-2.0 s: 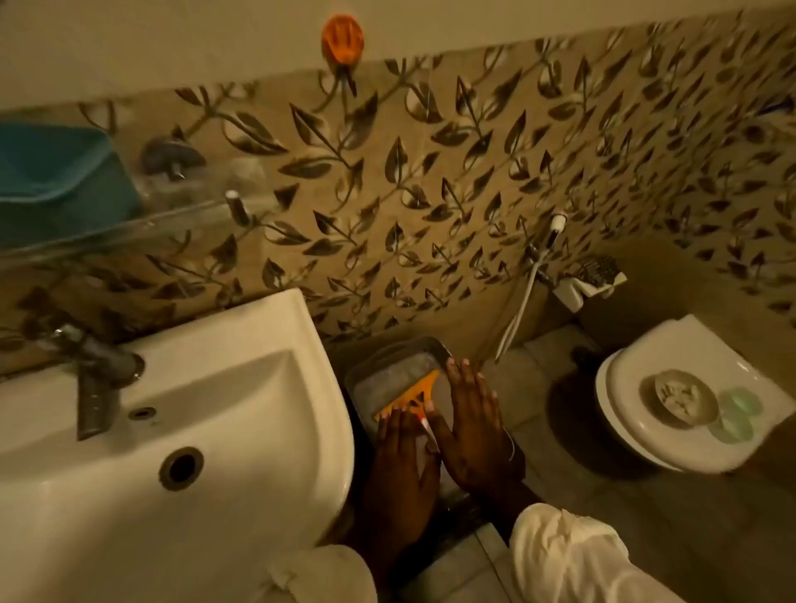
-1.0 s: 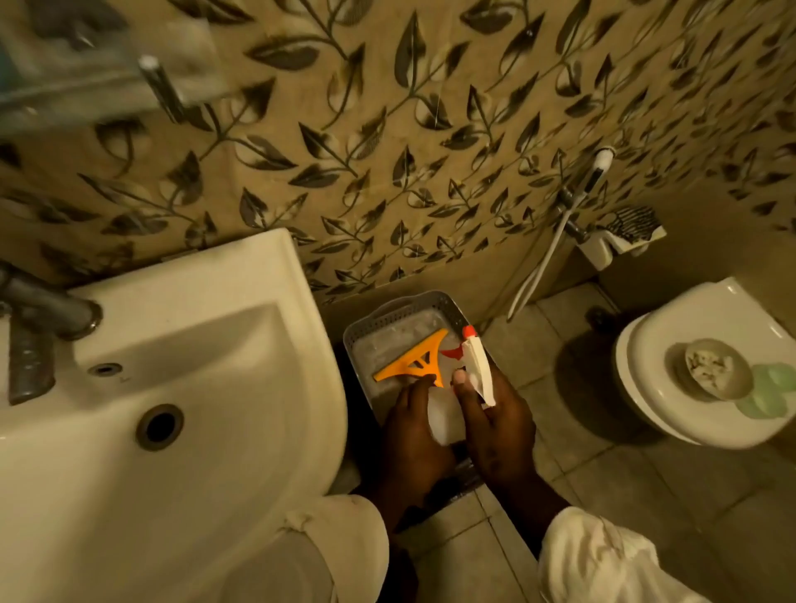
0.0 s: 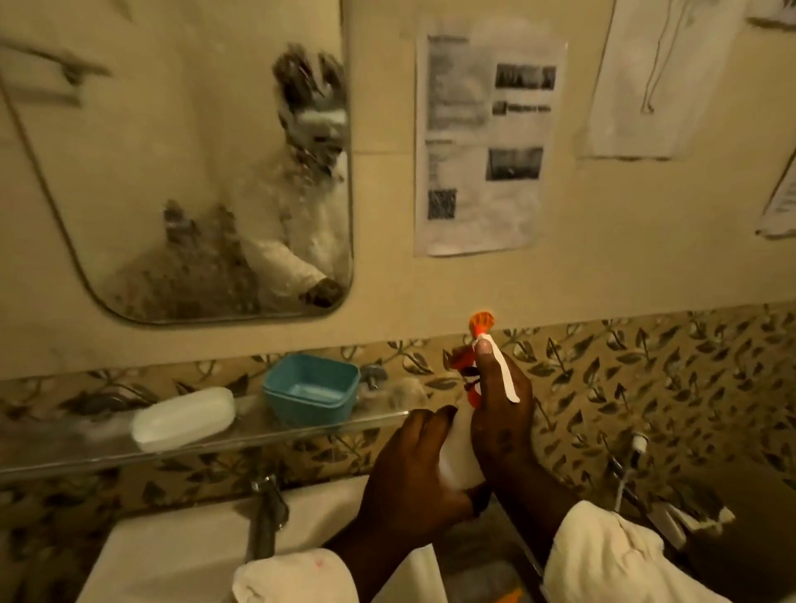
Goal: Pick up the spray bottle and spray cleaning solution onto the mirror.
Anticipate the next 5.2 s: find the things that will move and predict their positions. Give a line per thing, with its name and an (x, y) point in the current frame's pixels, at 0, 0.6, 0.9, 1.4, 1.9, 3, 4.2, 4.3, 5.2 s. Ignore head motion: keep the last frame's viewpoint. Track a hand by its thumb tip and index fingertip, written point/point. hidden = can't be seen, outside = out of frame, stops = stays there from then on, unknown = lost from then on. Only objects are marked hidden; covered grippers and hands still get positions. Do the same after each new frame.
white spray bottle with red trigger: (464, 435) (266, 265) (136, 181) outside (51, 72) (276, 130) (45, 177) (72, 177) (299, 206)
left hand: (498, 501)/(462, 408) (329, 330)/(286, 250) (218, 242)/(169, 167) (105, 134)/(52, 71) (153, 136)/(96, 57) (343, 188)/(304, 126) (141, 223)/(83, 141) (170, 226)/(117, 146) (361, 257)/(323, 197)
right hand: (490, 345)/(458, 353) (290, 131)/(246, 146) (144, 13)/(135, 95) outside outside outside/(283, 36) outside/(31, 53) outside/(58, 56) (320, 34)/(316, 107)

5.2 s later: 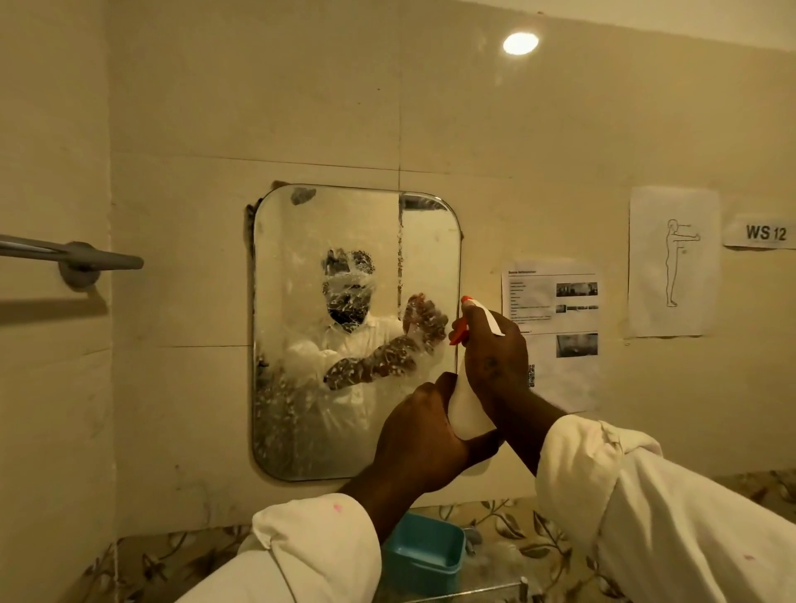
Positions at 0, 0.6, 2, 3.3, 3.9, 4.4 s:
white spray bottle with red trigger: (466, 398) (377, 415) (433, 438) (325, 490) (399, 493) (472, 497)
left hand: (511, 434)/(469, 386) (418, 452)/(382, 398) (476, 476)/(437, 423) (370, 530)/(331, 474) (445, 535)/(405, 475) (522, 544)/(474, 475)
right hand: (475, 296)/(455, 324) (384, 318)/(366, 338) (443, 338)/(423, 366) (330, 381)/(315, 401) (406, 387)/(389, 416) (480, 391)/(460, 421)

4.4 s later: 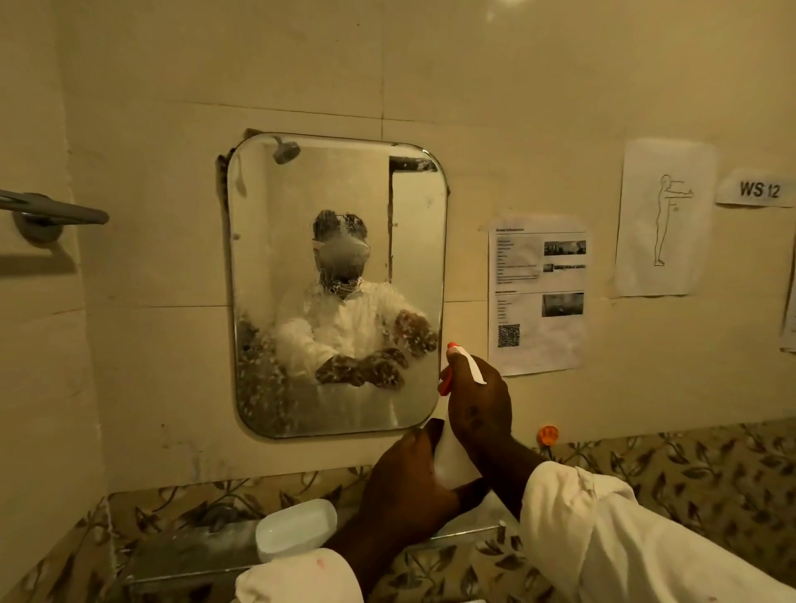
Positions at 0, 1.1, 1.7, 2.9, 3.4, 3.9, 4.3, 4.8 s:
white spray bottle with red trigger: (451, 448) (285, 499) (370, 499) (338, 543) (324, 558) (412, 552) (471, 554) outside
left hand: (497, 489)/(454, 428) (339, 533)/(302, 483) (420, 541)/(381, 479) (389, 577)/(350, 508) (373, 590)/(332, 513) (464, 597)/(424, 519) outside/(471, 522) outside/(580, 601)
right hand: (462, 347)/(442, 377) (292, 388)/(282, 412) (375, 392)/(364, 422) (338, 428)/(327, 461) (324, 446)/(314, 470) (415, 438)/(403, 466) (463, 447)/(450, 467) (580, 538)/(588, 559)

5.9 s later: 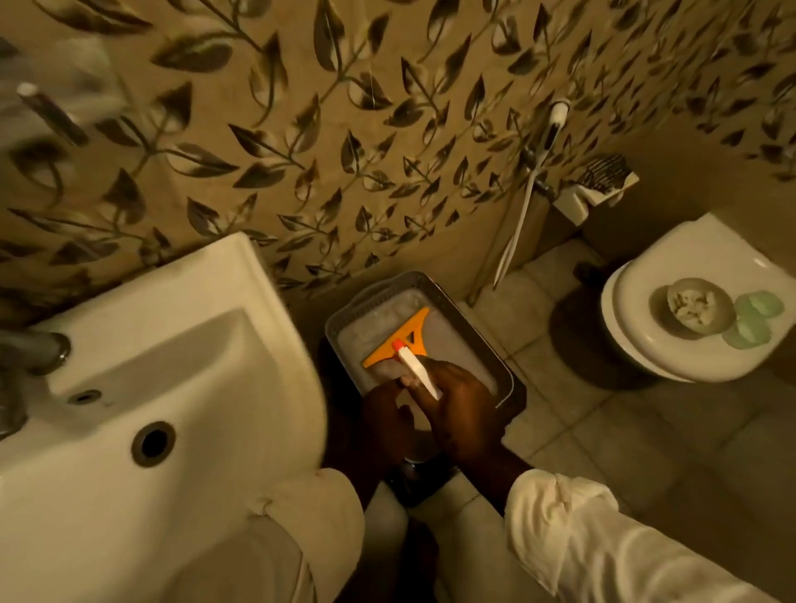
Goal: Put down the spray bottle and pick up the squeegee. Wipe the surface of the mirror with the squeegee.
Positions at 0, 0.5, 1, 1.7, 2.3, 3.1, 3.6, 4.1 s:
orange squeegee: (409, 339) (409, 339) (409, 339) (410, 344) (403, 294) (310, 98) hidden hidden

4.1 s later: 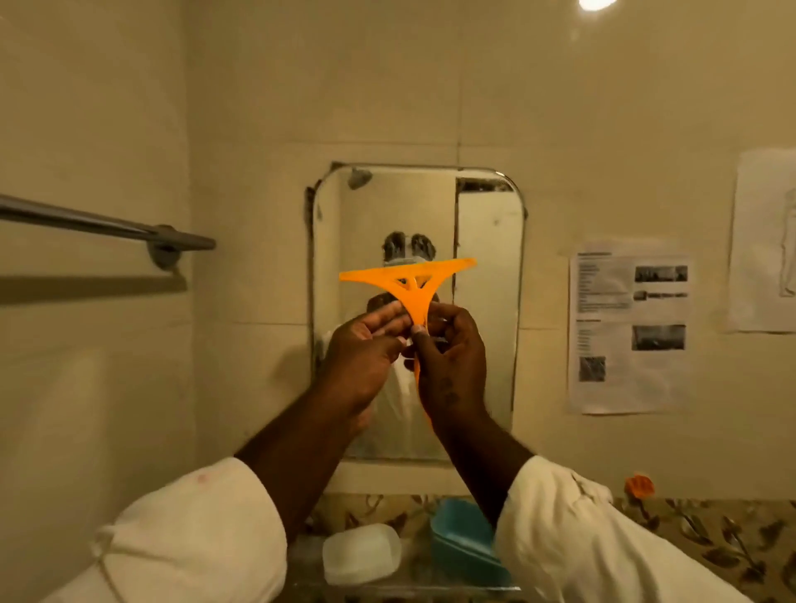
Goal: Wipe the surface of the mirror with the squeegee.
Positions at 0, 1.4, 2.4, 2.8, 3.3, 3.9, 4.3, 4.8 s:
orange squeegee: (414, 293) (359, 227) (354, 385) (352, 444) (354, 487) (407, 430) (451, 271) (448, 182)
left hand: (399, 347)/(405, 307) (345, 266)/(344, 233) (335, 442)/(337, 400) (336, 510)/(338, 467) (326, 562)/(345, 514) (384, 505)/(396, 456) (441, 307)/(437, 273) (438, 214)/(430, 182)
right hand: (417, 327)/(423, 313) (353, 247)/(361, 241) (348, 420)/(348, 411) (343, 480)/(347, 469) (345, 527)/(349, 511) (403, 467)/(404, 453) (448, 295)/(448, 289) (447, 200)/(460, 190)

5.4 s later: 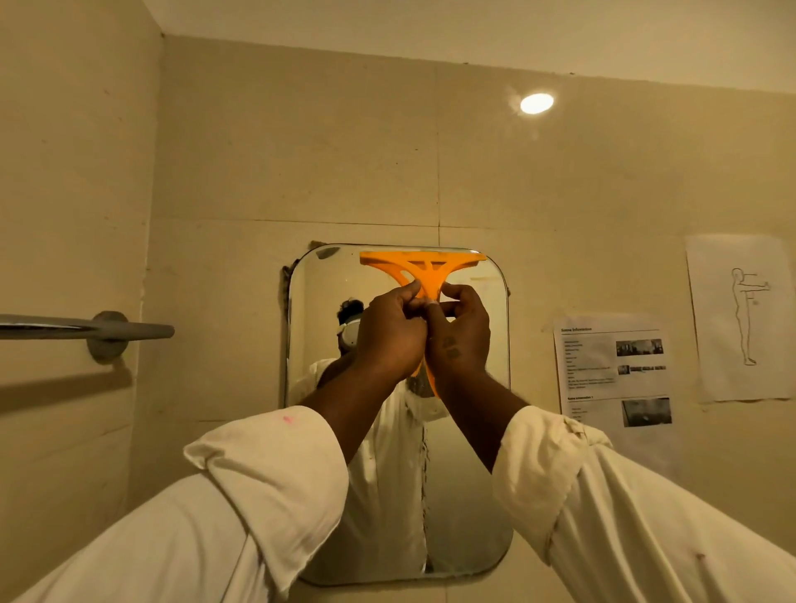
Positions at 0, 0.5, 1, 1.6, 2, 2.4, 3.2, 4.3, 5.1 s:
orange squeegee: (428, 274) (432, 342) (429, 440) (430, 579) outside outside (520, 289) (510, 341) (509, 514)
left hand: (425, 307)/(414, 277) (419, 389)/(414, 348) (417, 508)/(411, 455) outside outside outside (519, 326)/(505, 291) (505, 386)/(495, 348) (511, 595)/(510, 532)
right hand: (430, 297)/(441, 287) (430, 366)/(434, 364) (432, 482)/(432, 472) outside outside outside (519, 312)/(528, 303) (513, 364)/(518, 359) (515, 556)/(516, 549)

